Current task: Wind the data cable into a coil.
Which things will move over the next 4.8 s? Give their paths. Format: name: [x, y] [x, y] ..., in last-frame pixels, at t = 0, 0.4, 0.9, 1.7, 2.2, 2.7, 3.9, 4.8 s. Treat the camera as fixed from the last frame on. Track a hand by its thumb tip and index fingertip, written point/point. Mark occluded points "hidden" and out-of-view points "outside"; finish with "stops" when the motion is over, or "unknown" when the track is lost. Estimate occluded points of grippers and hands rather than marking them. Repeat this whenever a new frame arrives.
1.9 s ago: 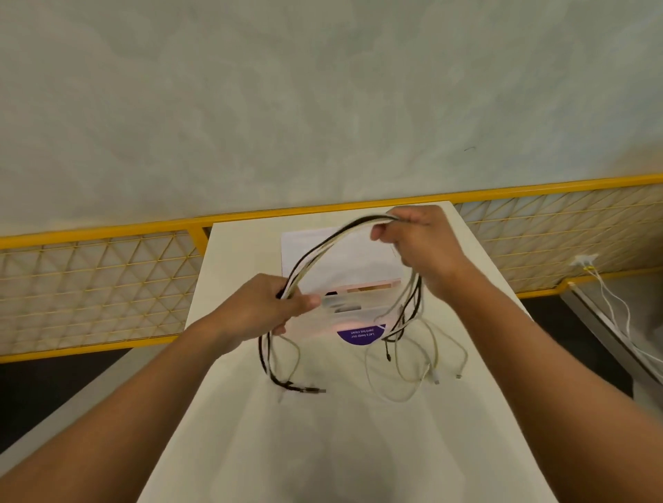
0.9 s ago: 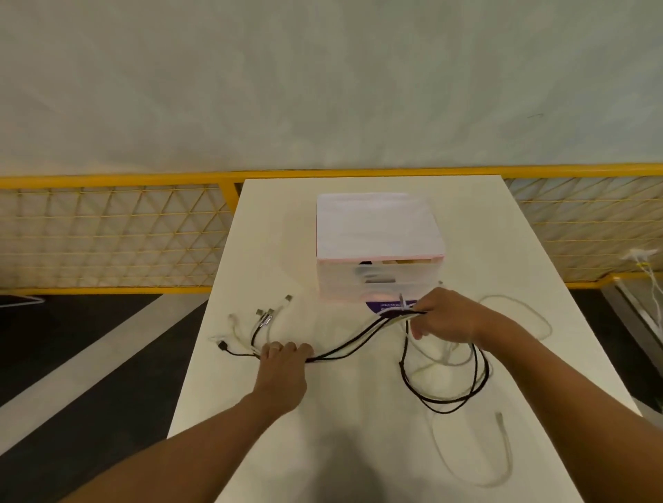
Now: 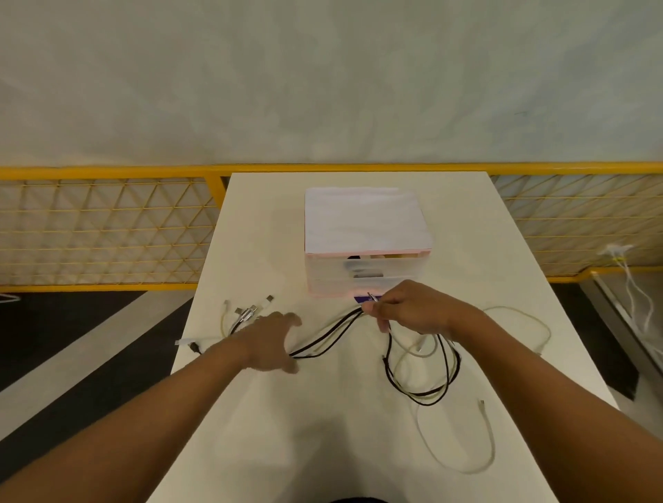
bundle of black and white data cables: [342, 325] [379, 306] [381, 305] [377, 311] [391, 295] [385, 291] [359, 272] [338, 260]
left hand: [299, 365]/[303, 319] [391, 281]/[381, 319] [367, 289]/[323, 310] [391, 286]/[371, 325] [387, 276]/[352, 303] [383, 271]/[349, 299] [355, 250]/[332, 277] [337, 237]/[313, 264]
right hand: [361, 303]/[384, 332] [370, 291]/[379, 324] [394, 295]/[400, 318] [384, 296]/[391, 319] [426, 295]/[422, 306] [408, 300]/[412, 293] [463, 309]/[480, 316] [504, 329]/[521, 330]

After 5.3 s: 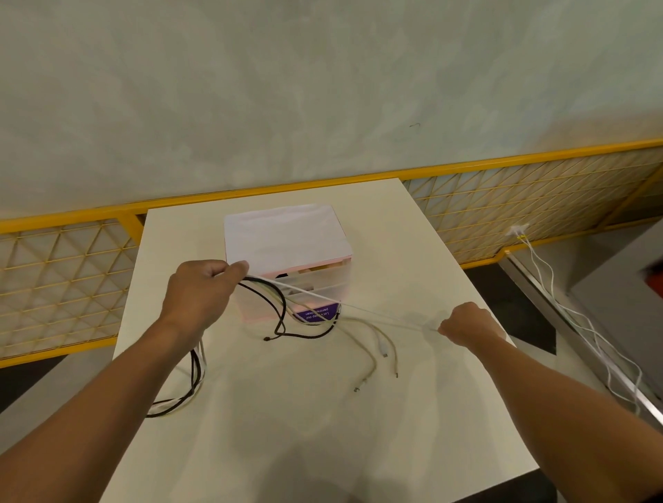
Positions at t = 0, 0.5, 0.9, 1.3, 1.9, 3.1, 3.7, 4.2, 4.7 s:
bundle of black and white data cables: [255, 281] [265, 283] [280, 285] [283, 289] [300, 289] [289, 273] [274, 270] [275, 273] [277, 275]
left hand: [244, 258]/[227, 290] [256, 261]/[238, 296] [274, 262]/[254, 298] [273, 269]/[253, 313] [295, 267]/[280, 305] [280, 251]/[267, 290] [260, 246]/[249, 284] [263, 251]/[249, 288] [265, 259]/[248, 295]
right hand: [443, 326]/[453, 325] [423, 327]/[423, 328] [268, 312]/[267, 283] [298, 296]/[296, 292] [315, 285]/[313, 277] [309, 306]/[324, 305] [350, 276]/[353, 292] [374, 297]/[377, 303] [379, 249]/[377, 260]

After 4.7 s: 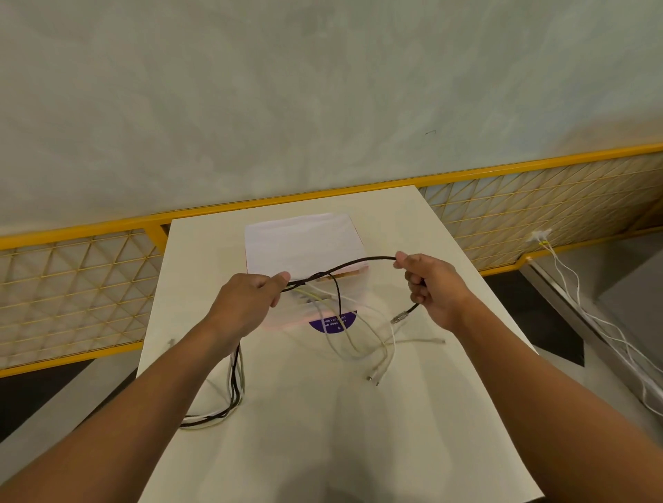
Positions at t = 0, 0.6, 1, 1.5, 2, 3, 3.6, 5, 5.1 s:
bundle of black and white data cables: [296, 284] [297, 288] [273, 283] [277, 278] [278, 271] [286, 278] [304, 285] [291, 273] [291, 273]
left hand: [285, 268]/[269, 303] [287, 266]/[269, 301] [262, 262]/[248, 298] [268, 257]/[255, 294] [268, 249]/[255, 283] [279, 257]/[262, 292] [298, 263]/[276, 298] [284, 252]/[265, 288] [283, 252]/[262, 287]
right hand: [397, 257]/[395, 269] [399, 315]/[413, 324] [412, 316]/[415, 330] [408, 336]/[415, 340] [402, 311]/[408, 328] [409, 323]/[413, 342] [333, 289]/[329, 284] [362, 343]/[368, 350] [361, 343]/[357, 352]

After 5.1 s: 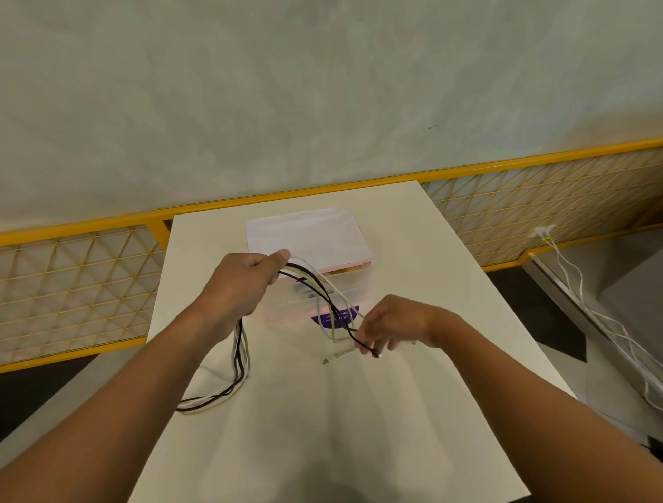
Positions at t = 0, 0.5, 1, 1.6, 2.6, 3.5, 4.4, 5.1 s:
bundle of black and white data cables: [293, 268] [300, 269] [307, 269] [289, 260] [289, 261] [278, 256] [258, 245] [262, 246]
left hand: [286, 247]/[265, 281] [294, 248]/[273, 282] [302, 246]/[286, 281] [280, 238]/[259, 273] [281, 240]/[267, 277] [270, 234]/[263, 270] [248, 225]/[240, 259] [251, 226]/[242, 262]
right hand: [363, 337]/[359, 347] [322, 307]/[323, 303] [313, 282]/[318, 279] [380, 280]/[382, 288] [376, 243]/[368, 267] [417, 327]/[423, 334] [416, 345]/[428, 361] [434, 359]/[428, 362]

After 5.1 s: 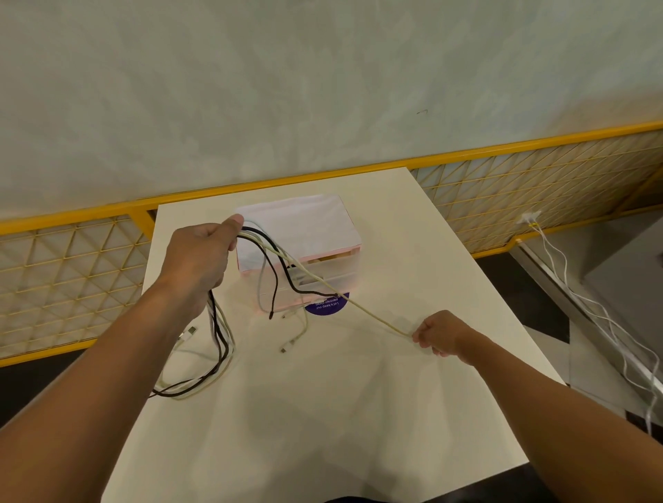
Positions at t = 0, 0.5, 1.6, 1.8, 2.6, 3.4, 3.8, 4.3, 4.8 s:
bundle of black and white data cables: [249, 232] [261, 240] [280, 263] [282, 259] [294, 267] [285, 293] [313, 271] [313, 272] [305, 272]
left hand: [236, 212]/[227, 248] [252, 219]/[237, 256] [278, 240]/[264, 279] [277, 238]/[263, 279] [287, 250]/[271, 291] [325, 238]/[332, 284] [314, 245]/[306, 284] [322, 243]/[303, 286] [313, 247]/[292, 284]
right hand: [423, 342]/[417, 345] [419, 328]/[432, 330] [284, 286]/[279, 282] [292, 270]/[310, 291] [315, 258]/[301, 256] [318, 263]/[320, 278] [337, 269]/[336, 280] [345, 267]/[335, 275] [366, 269]/[362, 277]

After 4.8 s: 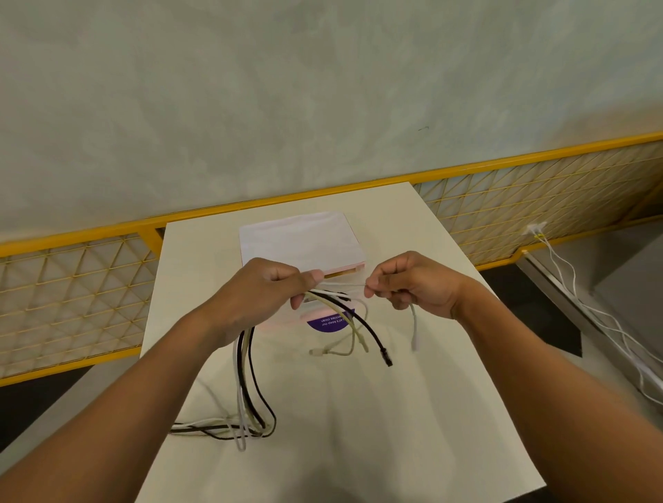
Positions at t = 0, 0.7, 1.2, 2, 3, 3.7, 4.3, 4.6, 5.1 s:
bundle of black and white data cables: [311, 292] [298, 283] [304, 281] [289, 273] [292, 267] [286, 271] [276, 258] [287, 262] [304, 270]
left hand: [319, 268]/[298, 305] [306, 262]/[279, 294] [314, 259]/[290, 291] [294, 253]/[273, 286] [297, 247]/[277, 278] [292, 251]/[271, 281] [280, 240]/[264, 268] [292, 243]/[271, 272] [310, 249]/[290, 279]
right hand: [371, 288]/[367, 296] [391, 318]/[386, 322] [366, 309]/[359, 311] [373, 270]/[380, 276] [377, 308]/[378, 317] [376, 289]/[377, 304] [392, 311]/[387, 319] [379, 318]/[380, 324] [366, 322]/[377, 329]

